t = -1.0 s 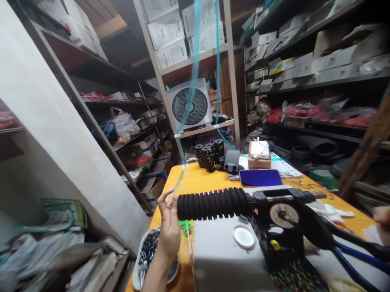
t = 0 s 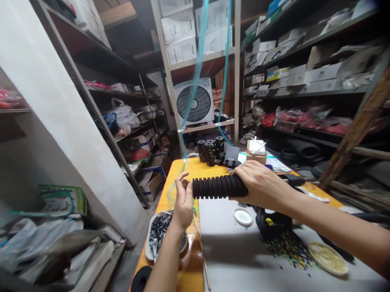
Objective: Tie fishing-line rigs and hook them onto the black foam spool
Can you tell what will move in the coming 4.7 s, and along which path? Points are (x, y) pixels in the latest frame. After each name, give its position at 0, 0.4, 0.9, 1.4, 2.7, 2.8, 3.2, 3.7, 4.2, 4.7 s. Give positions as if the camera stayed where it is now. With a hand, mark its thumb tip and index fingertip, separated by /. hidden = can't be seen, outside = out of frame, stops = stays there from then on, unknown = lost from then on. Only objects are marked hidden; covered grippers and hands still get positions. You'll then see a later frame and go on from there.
left hand: (189, 182)/(188, 175) (188, 181)/(189, 175) (188, 176)/(188, 171) (250, 202)/(240, 180) (257, 206)/(237, 165) (259, 201)/(240, 175) (260, 199)/(243, 176) (190, 183)/(190, 184) (192, 186)/(192, 184) (193, 186)/(192, 184)
right hand: (233, 193)/(236, 180) (232, 193)/(227, 169) (234, 191)/(224, 168) (243, 199)/(242, 184) (282, 207)/(276, 206) (274, 187)/(268, 187) (263, 177)/(260, 174) (258, 177)/(255, 178) (259, 179)/(252, 180) (283, 208)/(272, 201)

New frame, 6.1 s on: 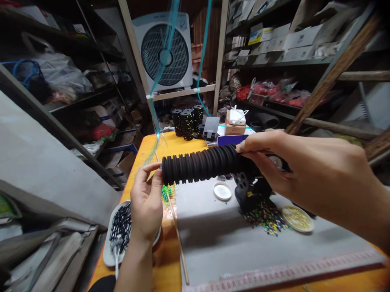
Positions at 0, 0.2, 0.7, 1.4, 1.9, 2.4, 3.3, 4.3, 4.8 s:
right hand: (252, 151)/(247, 153) (256, 157)/(242, 160) (252, 195)/(234, 186) (237, 206)/(230, 206) (247, 201)/(238, 205) (247, 156)/(244, 162) (256, 225)/(253, 229) (247, 213)/(241, 208) (234, 204)/(217, 194)

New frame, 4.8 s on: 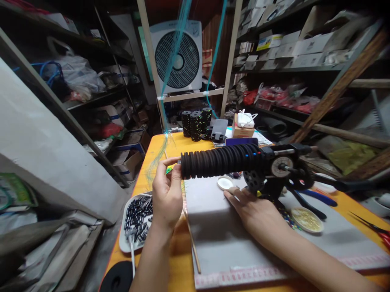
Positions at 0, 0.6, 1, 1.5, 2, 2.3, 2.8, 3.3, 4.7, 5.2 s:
right hand: (244, 202)/(227, 192) (269, 219)/(244, 208) (269, 231)/(255, 220) (256, 224)/(249, 214) (254, 225)/(249, 226) (257, 226)/(253, 230) (255, 150)/(254, 148) (249, 147)/(247, 147) (267, 177)/(261, 176) (244, 150)/(243, 157)

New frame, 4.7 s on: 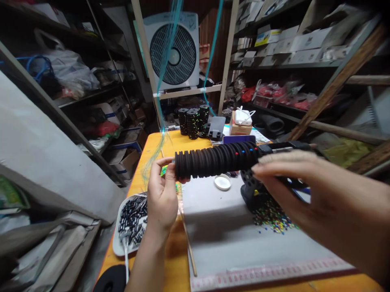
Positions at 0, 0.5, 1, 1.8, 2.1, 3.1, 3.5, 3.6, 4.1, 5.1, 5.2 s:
right hand: (266, 177)/(259, 176) (242, 149)/(241, 156) (244, 172)/(231, 167) (262, 219)/(253, 218) (239, 152)/(234, 151) (251, 183)/(235, 175) (265, 227)/(266, 230) (265, 227)/(264, 230) (226, 156)/(219, 154) (228, 162)/(223, 172) (228, 164)/(221, 173)

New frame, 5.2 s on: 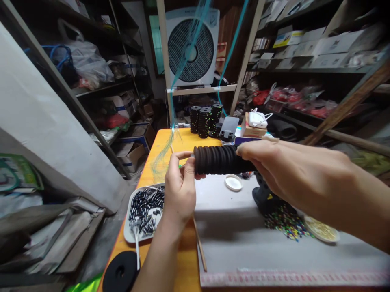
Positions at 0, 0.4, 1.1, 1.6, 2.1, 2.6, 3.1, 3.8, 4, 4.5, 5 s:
right hand: (258, 161)/(247, 170) (250, 170)/(233, 167) (271, 228)/(267, 231) (260, 165)/(252, 166) (242, 153)/(237, 157) (237, 157)/(232, 161) (275, 233)/(275, 236) (268, 231)/(256, 233) (263, 231)/(252, 232) (249, 159)/(243, 162) (230, 154)/(226, 155)

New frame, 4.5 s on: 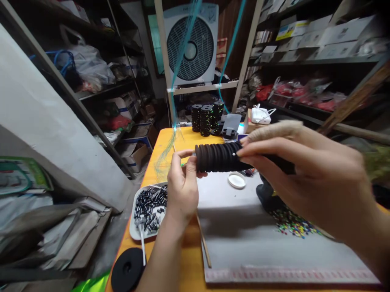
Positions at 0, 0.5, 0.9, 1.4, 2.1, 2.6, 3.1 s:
right hand: (250, 156)/(244, 159) (231, 151)/(228, 152) (228, 154)/(225, 159) (275, 231)/(274, 233) (260, 188)/(253, 183) (226, 152)/(218, 154) (223, 159)/(212, 161)

